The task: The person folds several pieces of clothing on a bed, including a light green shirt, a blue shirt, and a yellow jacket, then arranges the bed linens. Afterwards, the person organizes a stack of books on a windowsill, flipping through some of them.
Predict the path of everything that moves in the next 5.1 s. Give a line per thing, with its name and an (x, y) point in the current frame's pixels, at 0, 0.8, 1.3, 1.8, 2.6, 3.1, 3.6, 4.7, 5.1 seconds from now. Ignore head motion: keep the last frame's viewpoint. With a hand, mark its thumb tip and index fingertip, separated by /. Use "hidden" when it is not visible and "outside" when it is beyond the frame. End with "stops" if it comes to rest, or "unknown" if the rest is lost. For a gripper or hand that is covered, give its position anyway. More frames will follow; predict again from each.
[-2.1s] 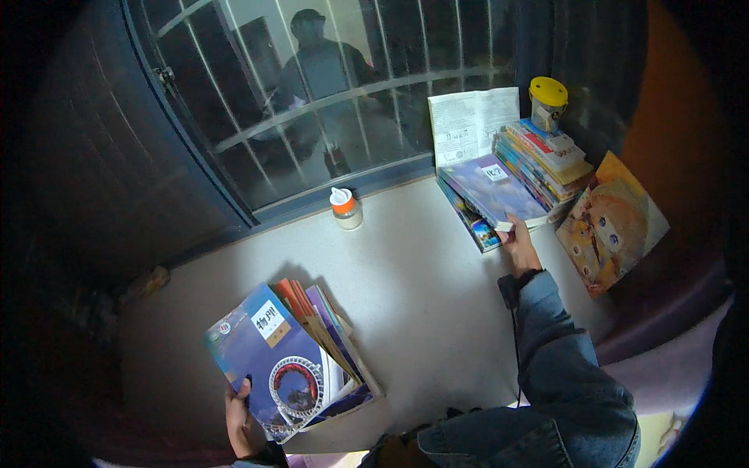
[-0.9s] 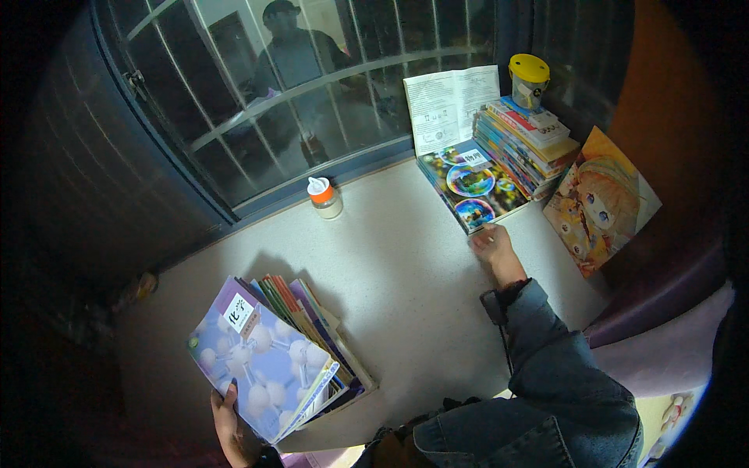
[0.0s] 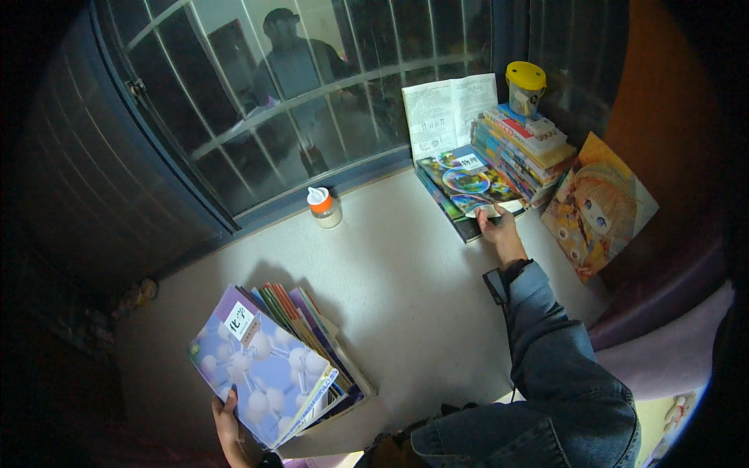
lavender chemistry textbook with white molecules: (260, 365) (260, 365) (217, 368) (216, 366) (228, 372) (269, 362) (272, 362) (288, 359) (276, 367)
physics textbook with soap bubbles: (469, 183) (438, 135) (275, 357) (275, 353) (276, 354) (394, 298) (382, 307) stops
left hand: (231, 392)/(227, 383) (230, 401)/(232, 385) (232, 391)/(226, 381) (244, 390)/(234, 383) (261, 398)/(240, 390) (252, 402)/(243, 401) (249, 404)/(238, 393) (274, 406)/(250, 385) (272, 406)/(250, 389)
right hand: (494, 201)/(479, 208) (483, 129)/(459, 140) (326, 436)/(340, 438) (605, 405)/(605, 360) (300, 318)/(303, 312) (428, 279)/(422, 259) (321, 371)/(316, 344) (326, 349)/(317, 322) (309, 412)/(288, 374)

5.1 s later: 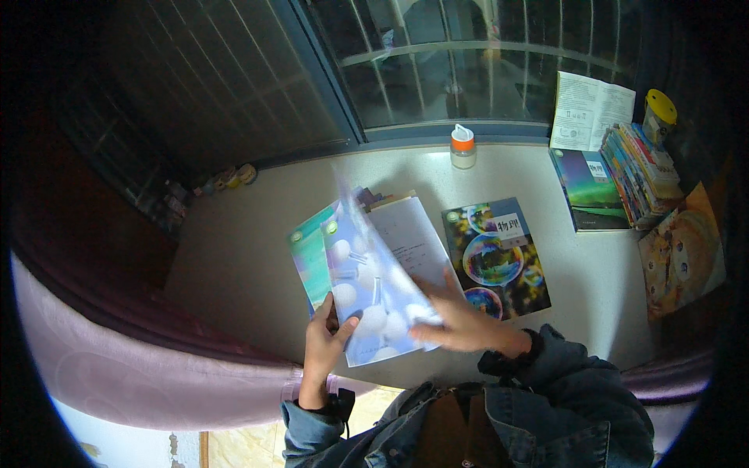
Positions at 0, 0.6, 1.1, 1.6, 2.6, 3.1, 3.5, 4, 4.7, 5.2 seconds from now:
lavender chemistry textbook with white molecules: (384, 278) (394, 274) (394, 273) (388, 277) (360, 288) (359, 289) (359, 288) (361, 289) (410, 274) (497, 266)
left hand: (356, 318)/(336, 295) (369, 322)/(360, 302) (383, 324)/(377, 302) (345, 312)/(361, 296) (272, 323)/(287, 315) (273, 322)/(290, 317) (273, 321)/(289, 318) (269, 323)/(287, 316) (335, 310)/(333, 296) (346, 316)/(346, 305)
right hand: (407, 333)/(401, 287) (442, 291)/(451, 250) (441, 297)/(451, 251) (394, 366)/(370, 313) (443, 293)/(445, 272) (444, 293)/(447, 271) (444, 294)/(445, 272) (445, 294)/(446, 275) (456, 272)/(451, 258) (540, 276)/(542, 261)

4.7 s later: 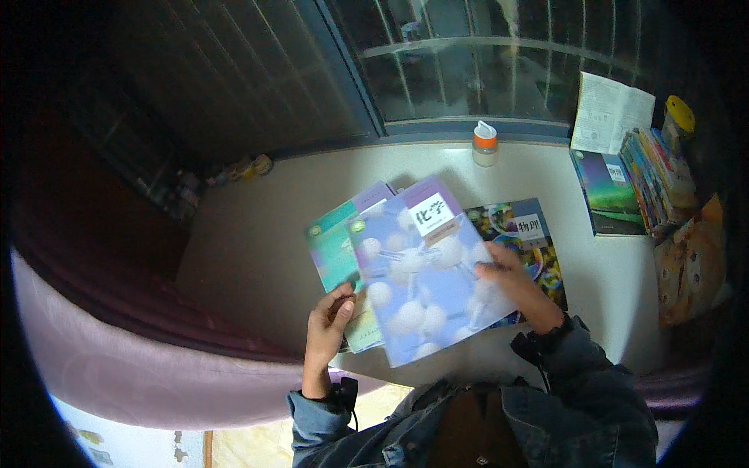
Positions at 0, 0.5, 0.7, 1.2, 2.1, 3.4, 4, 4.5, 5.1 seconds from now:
lavender chemistry textbook with white molecules: (428, 269) (513, 266) (508, 265) (502, 264) (511, 264) (509, 265) (508, 263) (515, 262) (517, 260)
turquoise chemistry textbook: (339, 257) (339, 257) (339, 257) (339, 257) (339, 257) (339, 257) (339, 257) (339, 257) (386, 265)
left hand: (350, 302)/(349, 287) (361, 308)/(361, 298) (357, 308)/(359, 299) (348, 309)/(350, 298) (347, 309)/(347, 296) (345, 308)/(346, 296) (344, 307)/(347, 296) (399, 346)/(384, 297) (397, 343)/(383, 297)
right hand: (475, 269)/(470, 255) (556, 279)/(559, 263) (553, 283)/(560, 266) (458, 355)/(455, 307) (544, 306)/(565, 276) (488, 330)/(478, 304) (483, 332)/(468, 310) (539, 299)/(549, 265) (467, 282)/(460, 266)

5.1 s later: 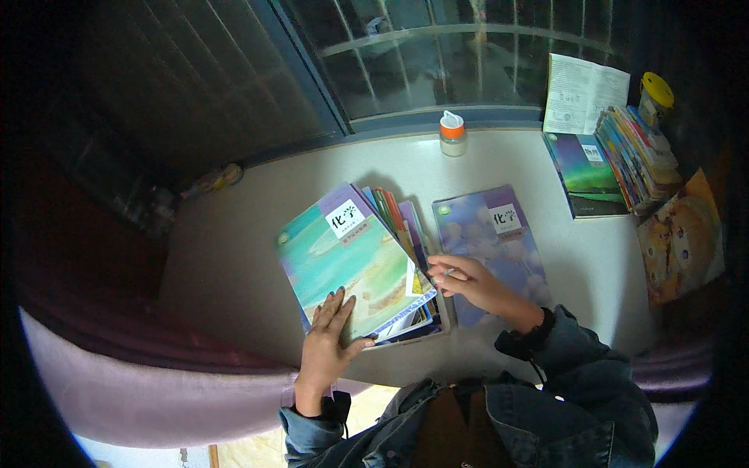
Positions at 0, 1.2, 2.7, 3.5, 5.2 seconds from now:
turquoise chemistry textbook: (353, 267) (439, 245) hidden hidden hidden
purple chemistry textbook with crystals: hidden (333, 269) (484, 257) (495, 246) hidden
blue physics textbook with red and white ring: hidden hidden (347, 274) (384, 270) (571, 254)
left hand: (372, 344)/(352, 300) (386, 329)/(358, 292) (324, 308)/(296, 291) (358, 308)/(328, 283) (523, 315)/(496, 268)
right hand: (438, 278)/(430, 261) (501, 255)/(495, 240) (534, 260)/(534, 234) (433, 279)/(443, 254) (584, 273)/(594, 241)

